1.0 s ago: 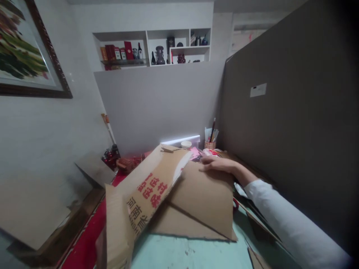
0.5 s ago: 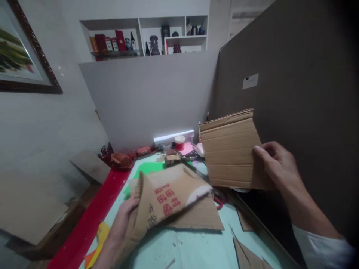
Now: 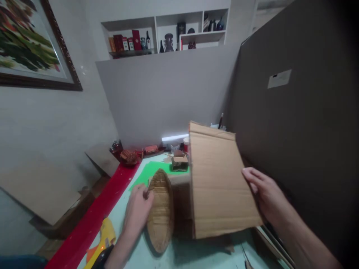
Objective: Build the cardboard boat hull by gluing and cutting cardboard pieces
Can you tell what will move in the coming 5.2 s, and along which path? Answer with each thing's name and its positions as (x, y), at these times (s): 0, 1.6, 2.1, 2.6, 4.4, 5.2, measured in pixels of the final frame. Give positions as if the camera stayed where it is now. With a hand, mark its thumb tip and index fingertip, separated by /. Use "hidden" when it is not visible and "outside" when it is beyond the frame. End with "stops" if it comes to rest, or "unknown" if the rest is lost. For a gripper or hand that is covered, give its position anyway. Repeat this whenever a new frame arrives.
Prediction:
plain creased cardboard sheet: hidden (133, 187) (150, 191) (149, 189) (150, 184) (146, 181)
red-handled scissors: hidden hidden (237, 202) hidden hidden (189, 232)
left hand: (151, 191)/(148, 196) (122, 190)/(133, 186) (138, 190)/(138, 182) (135, 187)/(134, 180) (149, 197)/(142, 182) (147, 196)/(137, 179)

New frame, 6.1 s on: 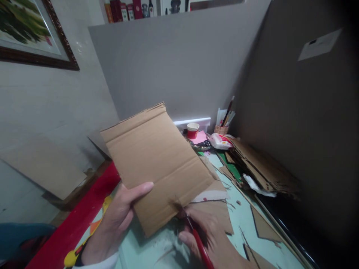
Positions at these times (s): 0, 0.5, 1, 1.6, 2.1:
plain creased cardboard sheet: (156, 166) (161, 161) (154, 167) (159, 167) (153, 164)
left hand: (154, 181)/(147, 162) (157, 184)/(151, 166) (158, 187)/(152, 170) (162, 194)/(156, 172) (161, 193)/(152, 171)
right hand: (176, 231)/(182, 231) (177, 230)/(186, 234) (178, 224)/(188, 234) (176, 236)/(179, 240) (176, 230)/(173, 232)

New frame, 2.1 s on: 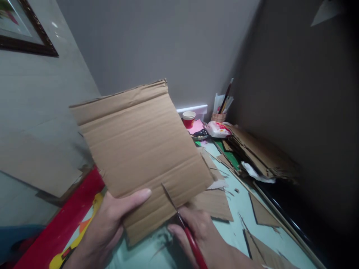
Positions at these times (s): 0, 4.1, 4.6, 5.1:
plain creased cardboard sheet: (143, 157) (129, 162) (131, 163) (152, 174)
left hand: (153, 188)/(144, 164) (121, 175)/(115, 166) (129, 180)/(118, 165) (143, 187)/(127, 166)

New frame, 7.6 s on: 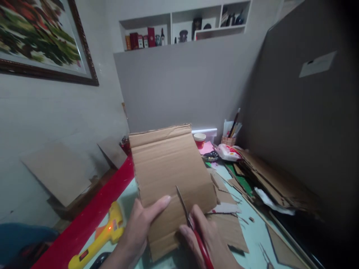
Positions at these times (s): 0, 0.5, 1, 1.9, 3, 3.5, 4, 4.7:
plain creased cardboard sheet: (171, 185) (175, 185) (173, 190) (172, 198) (173, 193) (176, 192) (173, 200) (165, 204)
red-handled scissors: (192, 225) (194, 226) (190, 219) (192, 232) hidden hidden (188, 219) (186, 229)
left hand: (169, 193)/(160, 178) (171, 198)/(165, 180) (168, 192)/(161, 182) (164, 190)/(148, 174) (164, 188)/(155, 175) (165, 190)/(160, 176) (163, 190)/(161, 183) (156, 189)/(148, 181)
right hand: (181, 223)/(188, 231) (185, 228)/(186, 222) (186, 216)/(183, 227) (181, 236)/(191, 240) unknown

